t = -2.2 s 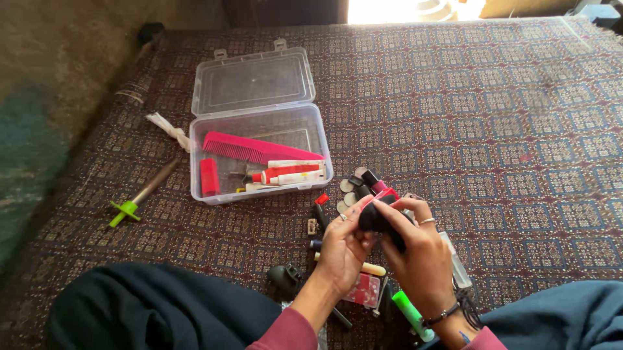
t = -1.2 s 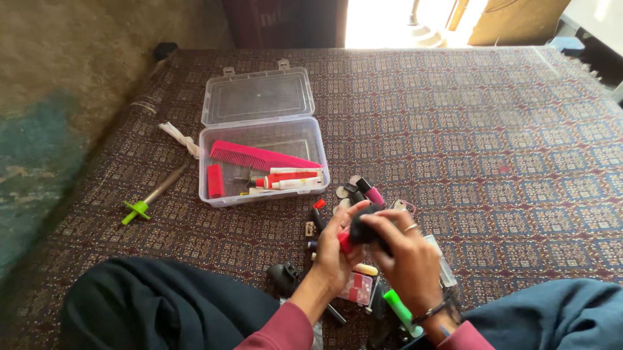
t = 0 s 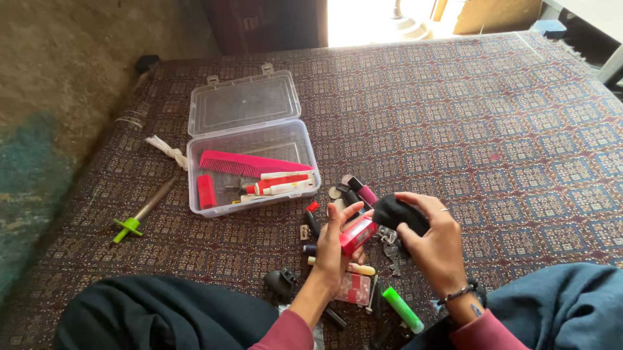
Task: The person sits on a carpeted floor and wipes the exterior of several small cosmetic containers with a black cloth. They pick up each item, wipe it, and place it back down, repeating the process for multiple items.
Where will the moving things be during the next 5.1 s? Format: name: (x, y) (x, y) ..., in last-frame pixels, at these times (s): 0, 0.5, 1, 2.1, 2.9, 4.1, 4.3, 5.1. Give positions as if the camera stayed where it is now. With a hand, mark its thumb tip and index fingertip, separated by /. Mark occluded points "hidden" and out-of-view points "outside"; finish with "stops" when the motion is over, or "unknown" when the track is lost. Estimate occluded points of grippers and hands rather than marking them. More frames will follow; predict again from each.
black cloth: (397, 214) (359, 231) (362, 243) (353, 223) (349, 237) (357, 237) (360, 220) (345, 255)
small red rectangular cosmetic container: (357, 234) hidden hidden (339, 241) hidden (341, 222) (339, 232) (338, 229)
left hand: (328, 206)/(361, 207) (329, 205)/(358, 202) (334, 208)/(360, 206) (310, 206)/(351, 205) (321, 206)/(356, 207) (340, 218)/(347, 197) (338, 218)/(350, 199) (316, 211)/(339, 212)
right hand: (400, 225)/(398, 197) (367, 244)/(356, 216) (366, 253)/(355, 226) (363, 244)/(352, 213) (366, 251)/(351, 228) (370, 251)/(350, 226) (373, 234)/(359, 207) (360, 266)/(337, 242)

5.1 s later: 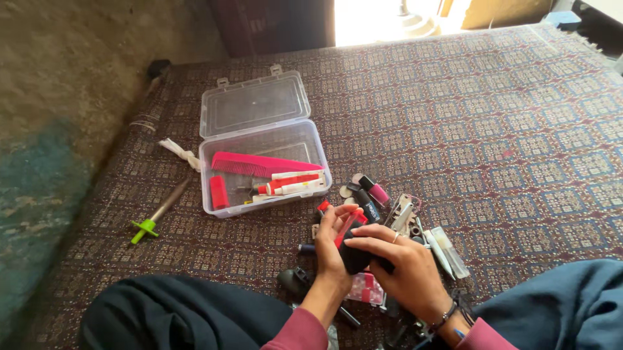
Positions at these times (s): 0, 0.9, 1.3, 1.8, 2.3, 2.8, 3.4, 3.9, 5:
black cloth: (358, 253) (362, 265) (365, 253) (375, 224) (364, 273) (388, 219) (372, 247) (384, 229) (387, 216)
small red rectangular cosmetic container: (349, 227) (345, 226) (361, 220) (359, 244) (338, 233) (362, 232) (352, 227) (376, 254) (388, 267)
left hand: (328, 209)/(350, 210) (321, 202)/(349, 198) (337, 204)/(365, 196) (340, 206)/(363, 194) (315, 206)/(340, 203) (353, 210)/(363, 194) (345, 204)/(358, 191) (354, 208)/(368, 191) (349, 204)/(369, 196)
right hand: (374, 264)/(350, 240) (377, 269)/(351, 253) (381, 260)/(358, 240) (383, 236)/(367, 216) (378, 277)/(356, 267) (392, 230)/(382, 198) (382, 251)/(365, 230) (390, 238)/(381, 209) (393, 226)/(391, 198)

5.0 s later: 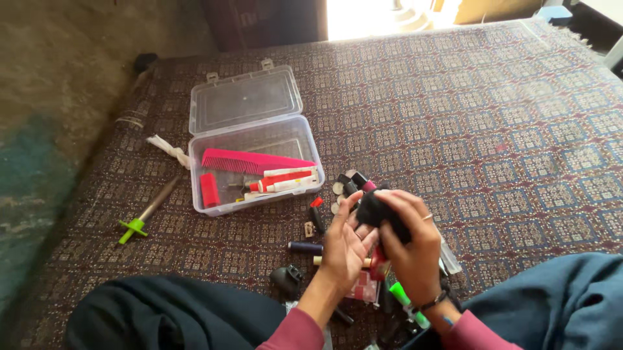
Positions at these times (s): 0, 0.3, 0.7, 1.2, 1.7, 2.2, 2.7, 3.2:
black cloth: (381, 213) (391, 210) (411, 201) (407, 200) (345, 247) (355, 221) (346, 255) (392, 207)
small red rectangular cosmetic container: (379, 262) (379, 262) (403, 264) (355, 226) (338, 215) (335, 228) (339, 219) (365, 231)
left hand: (342, 201)/(362, 192) (393, 229)/(391, 208) (410, 270)/(405, 231) (356, 215)/(367, 200) (318, 215)/(341, 207) (314, 210)/(337, 204) (310, 199)/(341, 192) (352, 200)/(376, 215)
right hand: (387, 223)/(385, 194) (395, 220)/(394, 193) (412, 204)/(411, 183) (410, 206)/(409, 182) (356, 255)/(344, 228) (360, 237)/(352, 209) (364, 273)/(346, 250) (393, 213)/(384, 192)

